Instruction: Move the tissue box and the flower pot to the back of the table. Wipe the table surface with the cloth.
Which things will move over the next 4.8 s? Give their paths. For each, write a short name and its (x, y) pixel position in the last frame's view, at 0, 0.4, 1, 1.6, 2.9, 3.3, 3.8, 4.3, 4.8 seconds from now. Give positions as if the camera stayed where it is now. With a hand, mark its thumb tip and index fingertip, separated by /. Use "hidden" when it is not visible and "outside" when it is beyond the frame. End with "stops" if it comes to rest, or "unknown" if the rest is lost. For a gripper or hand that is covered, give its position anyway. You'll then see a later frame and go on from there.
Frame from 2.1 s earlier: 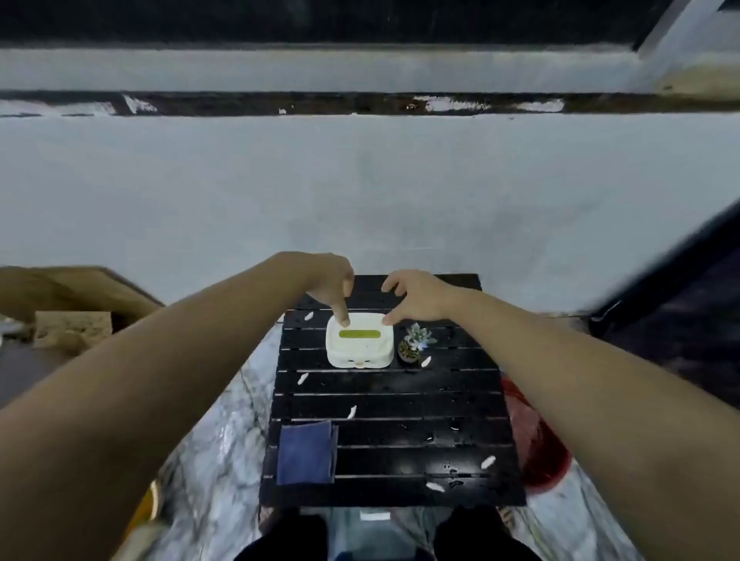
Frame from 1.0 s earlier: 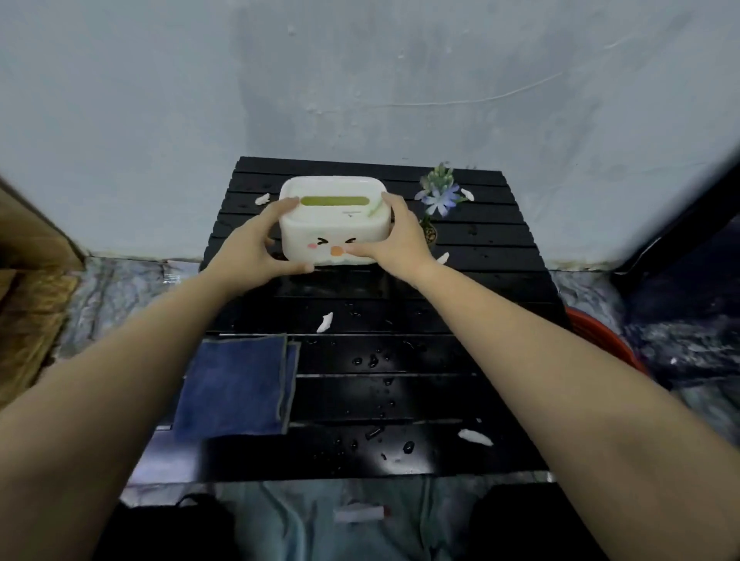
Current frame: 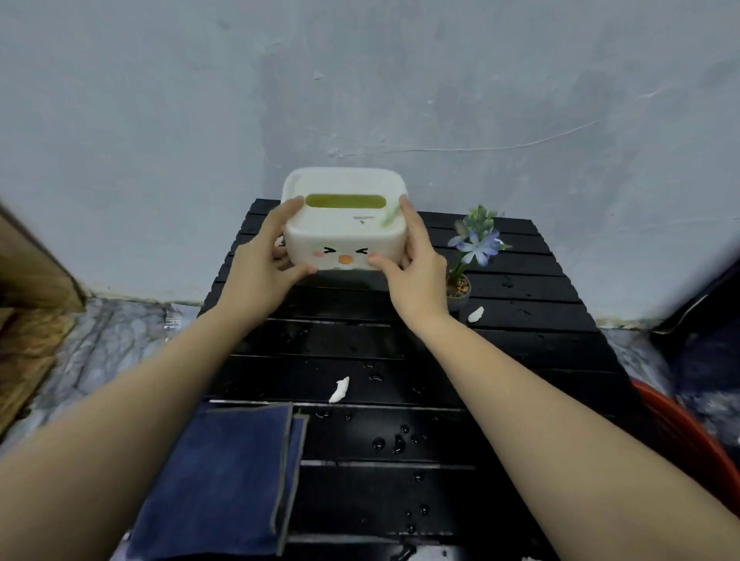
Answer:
white tissue box with cartoon face: (345, 220) (349, 204) (355, 207) stops
small gray pot with blue flower: (464, 275) (464, 275) (464, 275) (460, 269) (440, 198) (434, 210) stops
blue cloth with gray trim: (222, 481) (222, 481) (222, 481) (222, 481) (222, 481) (222, 481) (241, 442) (187, 420) (302, 425)
left hand: (314, 270)/(302, 203) (321, 243)/(312, 183) (326, 235)/(295, 186) (392, 302)/(388, 273) (399, 288)/(387, 268) (366, 277)/(361, 244) (307, 554)/(243, 448) (138, 464)/(79, 428) (310, 475)/(304, 423)
right hand: (372, 262)/(405, 200) (373, 233)/(399, 184) (363, 229)/(407, 184) (428, 315)/(435, 284) (416, 233)/(414, 207) (407, 330)/(418, 290) (409, 537)/(459, 429) (400, 520)/(450, 424) (391, 496)/(437, 419)

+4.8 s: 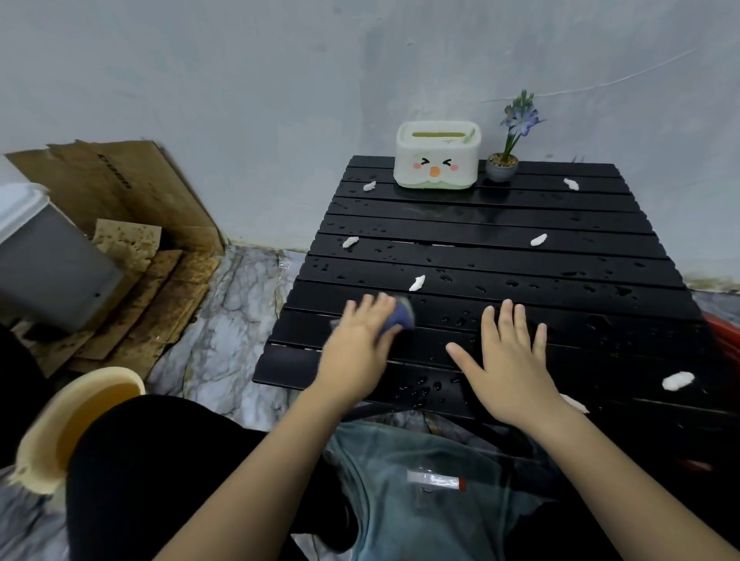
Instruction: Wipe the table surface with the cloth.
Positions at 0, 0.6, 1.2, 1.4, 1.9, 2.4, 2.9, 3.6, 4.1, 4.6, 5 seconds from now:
blue cloth with gray trim: (387, 316) (316, 247) (450, 255) (366, 198) (416, 233) (395, 236) (453, 271) (356, 276) (548, 299) (415, 244) (556, 251)
white paper scrap: (349, 242) (349, 242) (349, 242) (349, 242) (349, 242) (349, 242) (479, 277) (633, 306) stops
left hand: (396, 326)/(392, 297) (322, 250)/(308, 237) (444, 242)/(450, 235) (374, 189)/(373, 176) (426, 228)/(421, 211) (399, 237)/(402, 217) (463, 271)/(466, 252) (374, 283)/(356, 267) (589, 304)/(573, 286) (448, 247)/(418, 232) (587, 253)/(572, 240)
right hand: (452, 341)/(492, 304) (463, 333)/(498, 290) (493, 321)/(512, 291) (494, 320)/(511, 290) (496, 315)/(511, 286) (497, 318)/(511, 288) (488, 332)/(511, 292) (692, 449)/outside (702, 466)/outside (686, 458)/outside (692, 457)/outside

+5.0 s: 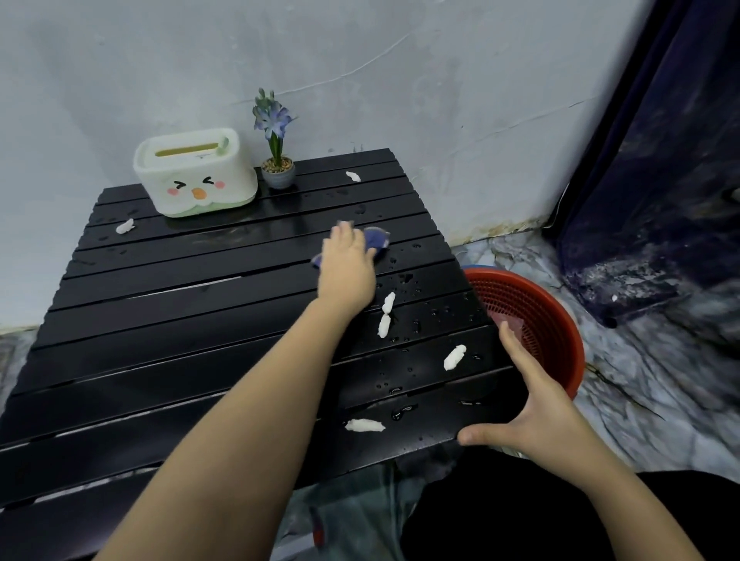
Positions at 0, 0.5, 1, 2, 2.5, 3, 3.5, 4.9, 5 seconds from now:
blue cloth with gray trim: (364, 243) (350, 237) (380, 312) (368, 321) (465, 283) (228, 369) (195, 445) (454, 329) (455, 317)
white paper scrap: (388, 302) (388, 302) (407, 307) (457, 303) hidden hidden hidden hidden hidden
white paper scrap: (384, 326) (384, 326) (414, 323) (477, 310) hidden hidden hidden hidden hidden
white paper scrap: (454, 357) (454, 357) (454, 357) (454, 357) (454, 357) (454, 357) (454, 357) (502, 322) hidden
left hand: (369, 247)/(357, 237) (349, 247)/(350, 229) (379, 336)/(378, 296) (384, 345)/(388, 302) (474, 301)/(485, 278) (229, 396)/(248, 353) (208, 487)/(213, 426) (458, 357)/(470, 322) (462, 338)/(472, 307)
right hand: (461, 447)/(499, 316) (461, 447)/(498, 321) (460, 446)/(498, 320) (459, 448)/(503, 321) (458, 443)/(503, 318) (458, 451)/(493, 329) (465, 452)/(494, 338) (463, 451)/(505, 338) (466, 455)/(507, 336)

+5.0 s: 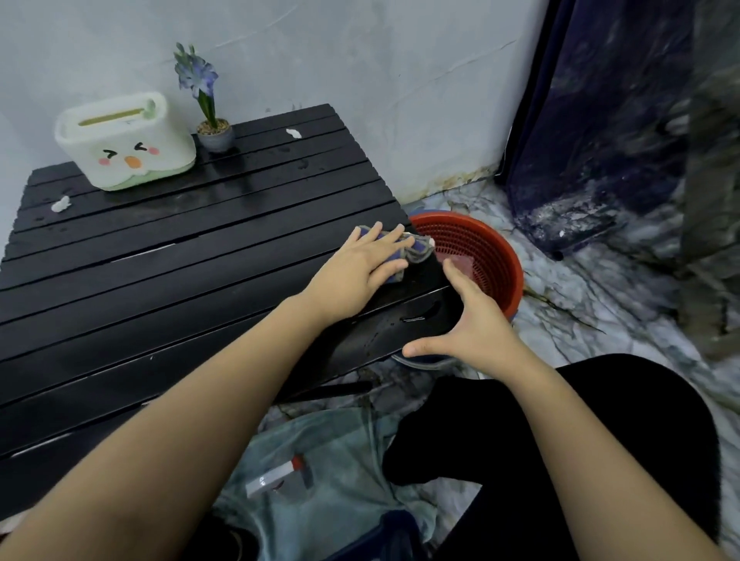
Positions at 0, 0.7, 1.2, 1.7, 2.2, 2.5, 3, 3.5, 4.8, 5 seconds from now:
blue cloth with gray trim: (394, 248) (405, 250) (324, 306) (386, 267) (351, 321) (307, 303) (398, 305) (206, 397) (189, 338) (268, 327)
left hand: (401, 265)/(410, 238) (405, 257)/(410, 229) (315, 302)/(336, 289) (423, 266)/(389, 223) (372, 342)/(386, 299) (315, 311)/(327, 285) (432, 325)/(446, 292) (248, 420)/(263, 369) (196, 343)/(190, 339) (272, 333)/(258, 314)
right hand: (403, 355)/(441, 258) (401, 352)/(430, 267) (402, 354)/(428, 268) (406, 352)/(430, 271) (405, 353)/(424, 272) (403, 352)/(425, 268) (407, 353)/(425, 264) (399, 347)/(442, 261) (348, 316)/(369, 267) (351, 316)/(369, 268)

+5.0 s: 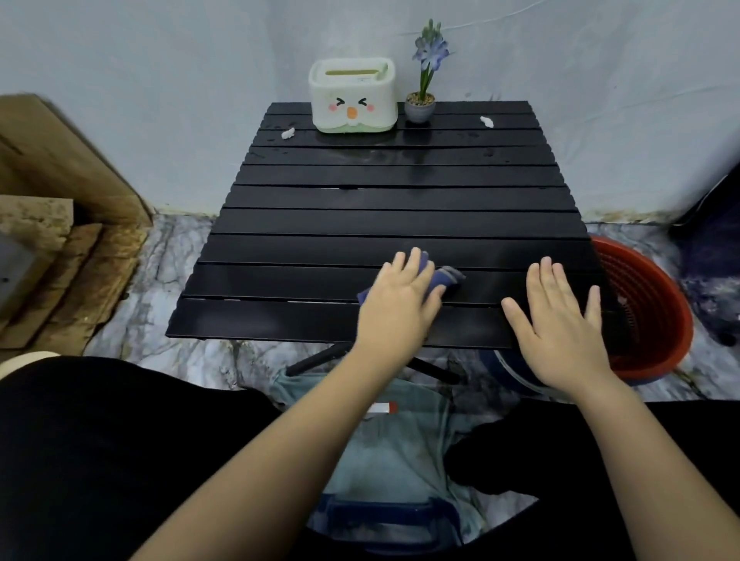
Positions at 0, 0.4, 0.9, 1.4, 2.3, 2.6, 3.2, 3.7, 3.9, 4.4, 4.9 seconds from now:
blue cloth with gray trim: (428, 280) (213, 275) (502, 281) (436, 284) (396, 296) (545, 318) (470, 315) (379, 276) (363, 280) (274, 176) (395, 169)
left hand: (433, 286)/(421, 267) (219, 279)/(210, 281) (514, 291)/(503, 266) (446, 306)/(459, 273) (392, 313)/(417, 293) (548, 333)/(572, 315) (471, 331)/(499, 317) (390, 290)/(397, 253) (389, 290)/(397, 263) (288, 165)/(264, 140) (388, 174)/(395, 159)
right hand: (510, 299)/(538, 263) (506, 306)/(538, 263) (529, 344)/(563, 279) (562, 350)/(611, 288) (562, 349)/(621, 290) (558, 346)/(622, 292) (556, 350)/(613, 289) (492, 313)/(526, 260) (465, 300)/(484, 259) (430, 231)/(448, 204) (420, 120)/(424, 100)

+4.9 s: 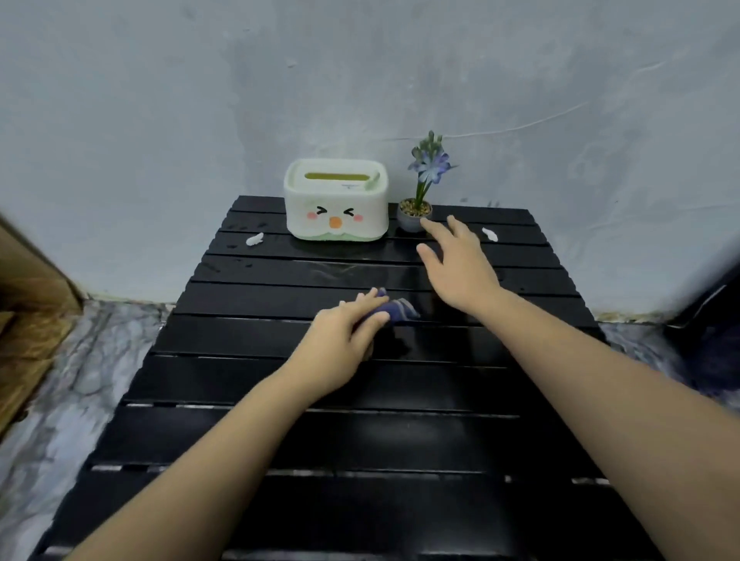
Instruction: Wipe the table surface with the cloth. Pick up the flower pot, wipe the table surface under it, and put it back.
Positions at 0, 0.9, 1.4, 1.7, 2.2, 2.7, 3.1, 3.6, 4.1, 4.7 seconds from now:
small gray pot with blue flower: (419, 199) (493, 159) (537, 164) (545, 169) (564, 159) (560, 174) (480, 199) (476, 204) stops
blue cloth with gray trim: (392, 310) (461, 222) (465, 228) (521, 282) (488, 219) (546, 320) (442, 232) (469, 295) (426, 300) (665, 356)
white paper scrap: (489, 235) (489, 235) (500, 242) (510, 306) (484, 354) (484, 354) (484, 354) (484, 354) (484, 354) (634, 417)
left hand: (383, 319)/(391, 295) (459, 235)/(454, 208) (490, 233)/(494, 222) (515, 285)/(534, 276) (496, 232)/(495, 215) (550, 312)/(569, 312) (448, 229)/(460, 212) (473, 299)/(488, 281) (445, 317)/(427, 271) (657, 375)/(661, 334)
right hand: (421, 245)/(424, 219) (471, 186)/(470, 162) (515, 190)/(513, 164) (523, 194)/(521, 171) (541, 182)/(541, 158) (538, 198)/(536, 175) (464, 226)/(460, 206) (487, 235)/(487, 206) (647, 529)/(667, 421) (600, 505)/(654, 474)

